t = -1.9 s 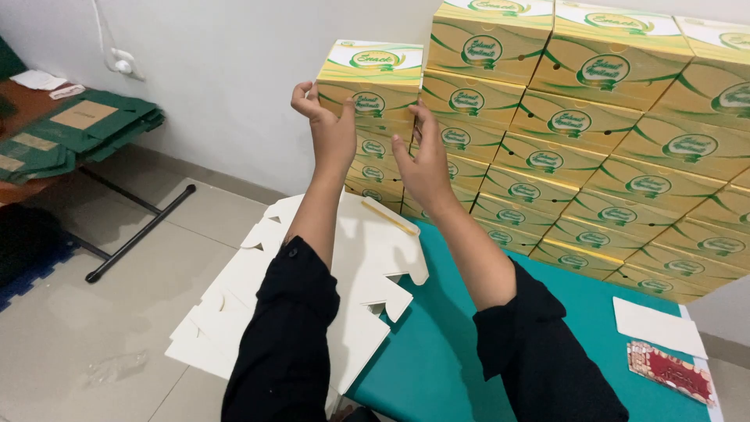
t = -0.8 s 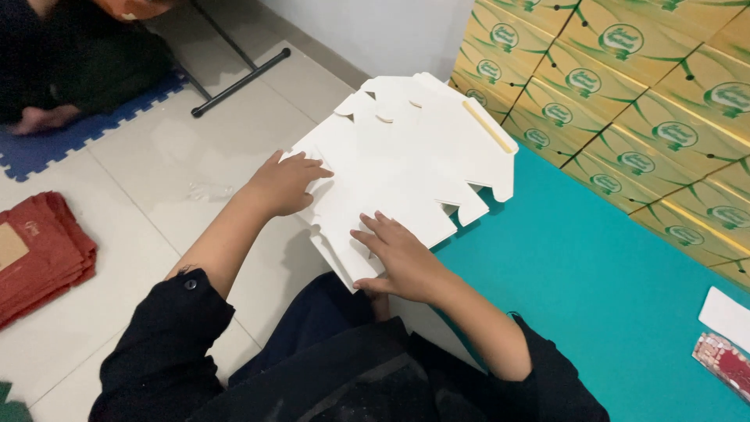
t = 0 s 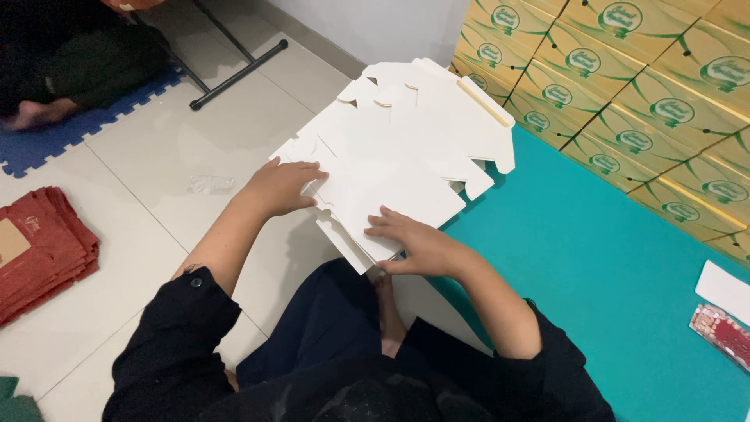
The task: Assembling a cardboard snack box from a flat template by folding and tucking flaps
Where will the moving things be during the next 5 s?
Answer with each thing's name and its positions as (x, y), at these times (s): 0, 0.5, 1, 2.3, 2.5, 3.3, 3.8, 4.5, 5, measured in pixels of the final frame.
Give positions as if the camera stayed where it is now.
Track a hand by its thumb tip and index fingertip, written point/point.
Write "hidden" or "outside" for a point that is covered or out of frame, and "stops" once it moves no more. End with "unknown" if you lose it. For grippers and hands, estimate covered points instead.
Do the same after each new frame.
flat white and yellow cardboard box template: (396, 162) (396, 161) (397, 155) (392, 155) (394, 137) (378, 140) (388, 138) (392, 138) (389, 146)
left hand: (311, 203)/(324, 176) (310, 201)/(322, 176) (315, 196)/(324, 193) (311, 193)/(326, 172) (315, 168)/(333, 151) (280, 136)/(289, 125) (292, 152)/(251, 139) (317, 164)/(294, 145) (311, 166)/(288, 143)
right hand: (377, 269)/(369, 234) (380, 255)/(373, 239) (391, 235)/(391, 229) (382, 235)/(371, 224) (377, 210)/(363, 195) (374, 218)/(354, 203) (427, 195)/(415, 171) (428, 178)/(415, 159) (401, 231)/(382, 219)

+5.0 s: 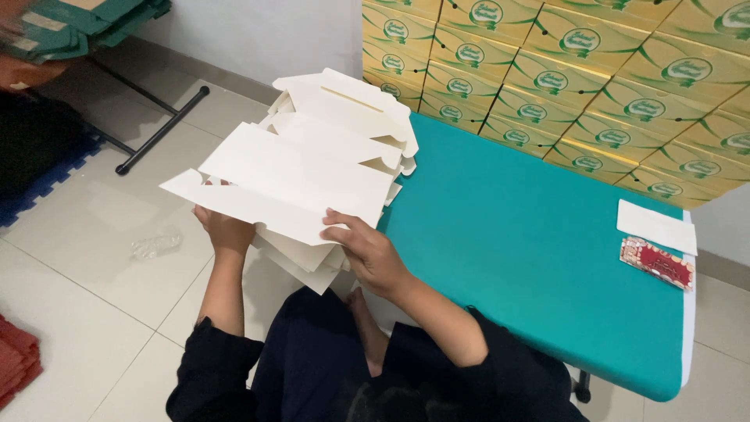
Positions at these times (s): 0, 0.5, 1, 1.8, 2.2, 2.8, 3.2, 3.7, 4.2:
flat white and yellow cardboard box template: (307, 164) (478, 233) (515, 247) (524, 235) (525, 233) (523, 233) (517, 235) (509, 273) (517, 259)
left hand: (248, 202)/(220, 184) (314, 219)/(287, 182) (446, 314)/(472, 299) (513, 333)/(505, 277) (488, 338)/(500, 275) (474, 331)/(482, 280) (479, 334)/(482, 284) (484, 357)/(499, 312) (510, 333)/(512, 284)
right hand: (339, 242)/(319, 234) (509, 319)/(492, 310) (556, 359)/(544, 340) (545, 295)/(549, 280) (516, 312)/(513, 290) (492, 303)/(492, 282) (502, 312)/(521, 284) (518, 355)/(510, 335) (534, 261)/(534, 240)

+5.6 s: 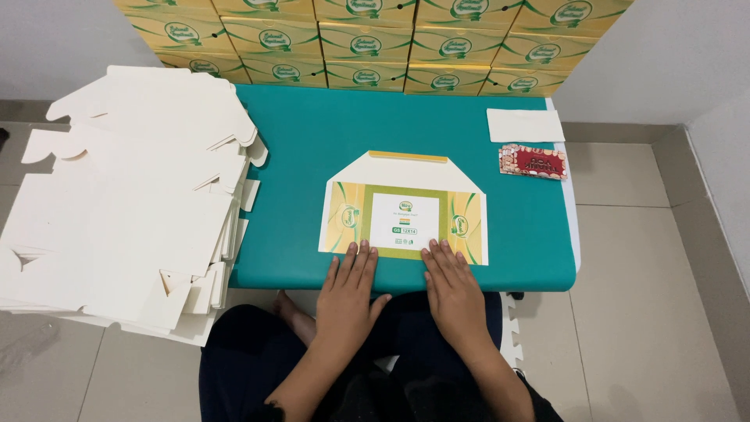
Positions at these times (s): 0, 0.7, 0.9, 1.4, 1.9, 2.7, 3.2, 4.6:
flat white and yellow cardboard box template: (404, 211) (411, 210) (413, 215) (432, 182) (415, 153) (413, 157) (415, 157) (404, 219)
left hand: (390, 295)/(375, 251) (352, 251)/(319, 215) (340, 260)/(327, 246) (342, 205)/(328, 191) (349, 169)/(323, 134) (430, 251)/(411, 210) (408, 246)/(383, 216) (281, 277)/(305, 258)
right hand: (425, 274)/(421, 249) (466, 266)/(487, 239) (482, 272)/(490, 265) (512, 218)/(521, 208) (419, 226)/(411, 204) (433, 223)/(435, 213) (457, 220)/(454, 214) (388, 292)/(375, 269)

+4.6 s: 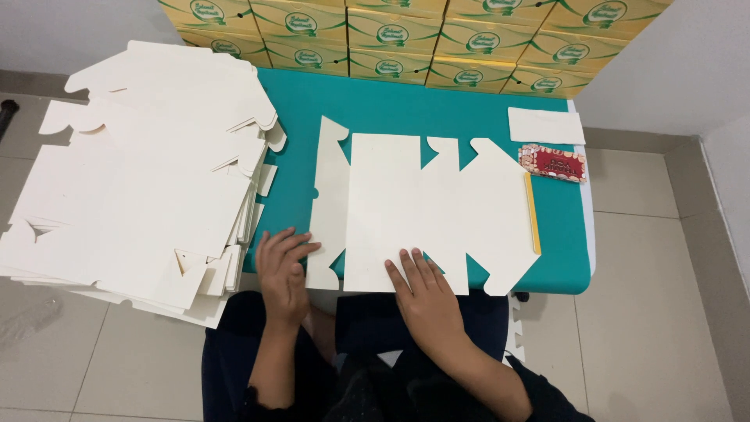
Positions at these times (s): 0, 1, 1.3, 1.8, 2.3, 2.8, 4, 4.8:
flat white and yellow cardboard box template: (420, 213) (416, 213) (415, 212) (416, 213) (417, 205) (416, 202) (418, 204) (419, 198)
left hand: (295, 264)/(318, 246) (314, 236)/(315, 230) (329, 272)/(326, 243) (339, 273)/(333, 240) (339, 265)/(340, 243) (349, 266)/(348, 238) (349, 273)/(346, 239) (436, 295)/(430, 246)
right hand: (398, 286)/(387, 263) (335, 288)/(332, 253) (335, 280)/(330, 254) (339, 281)/(335, 257) (397, 251)/(402, 218) (400, 230)/(399, 221) (408, 287)/(413, 252) (451, 245)/(457, 232)

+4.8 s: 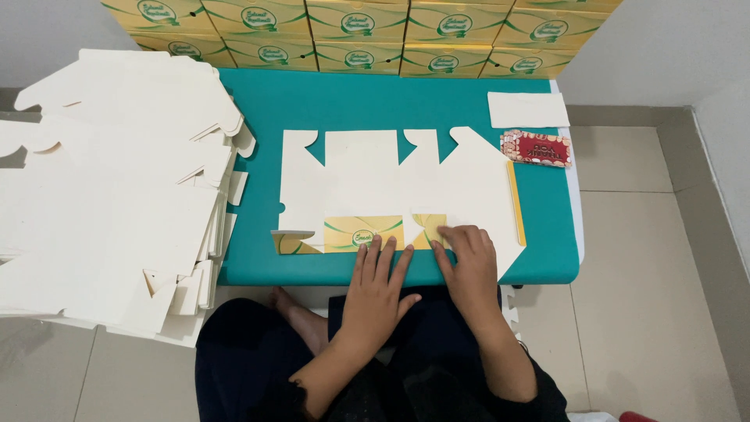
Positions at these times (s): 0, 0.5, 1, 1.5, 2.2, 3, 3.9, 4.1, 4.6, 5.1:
flat white and yellow cardboard box template: (398, 196) (398, 195) (398, 196) (398, 195) (398, 192) (382, 214) (389, 240) (377, 228) (387, 219) (386, 219)
left hand: (422, 295)/(412, 246) (423, 289)/(411, 245) (424, 289)/(411, 249) (425, 288)/(411, 249) (427, 285)/(423, 245) (428, 321)/(405, 266) (280, 290)/(264, 242) (253, 305)/(245, 257) (275, 270)/(271, 254) (276, 267)/(276, 257)
right hand: (434, 243)/(439, 229) (438, 259)/(433, 249) (441, 291)/(446, 248) (487, 242)/(510, 220) (443, 268)/(452, 236) (487, 245)/(505, 216) (390, 355)/(386, 337) (340, 318)/(352, 314) (310, 242)/(319, 237) (303, 267)/(293, 248)

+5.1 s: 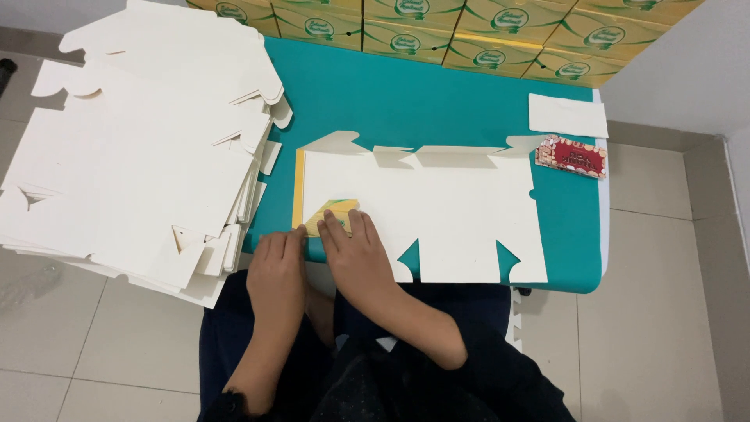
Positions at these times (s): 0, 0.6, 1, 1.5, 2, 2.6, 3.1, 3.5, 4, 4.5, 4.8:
left hand: (300, 242)/(302, 232) (323, 252)/(308, 235) (323, 254)/(307, 236) (368, 264)/(367, 233) (369, 267)/(375, 236) (387, 273)/(377, 238) (386, 274)/(380, 240) (388, 276)/(378, 237) (391, 278)/(378, 237) (396, 280)/(389, 237) (414, 279)/(394, 237)
right hand: (328, 245)/(320, 225) (355, 251)/(355, 229) (372, 255)/(372, 234) (388, 292)/(382, 247) (403, 232)/(413, 202) (406, 259)/(405, 248) (388, 259)/(385, 245) (386, 282)/(392, 248) (471, 267)/(482, 245) (468, 255)/(478, 241) (415, 265)/(418, 247)

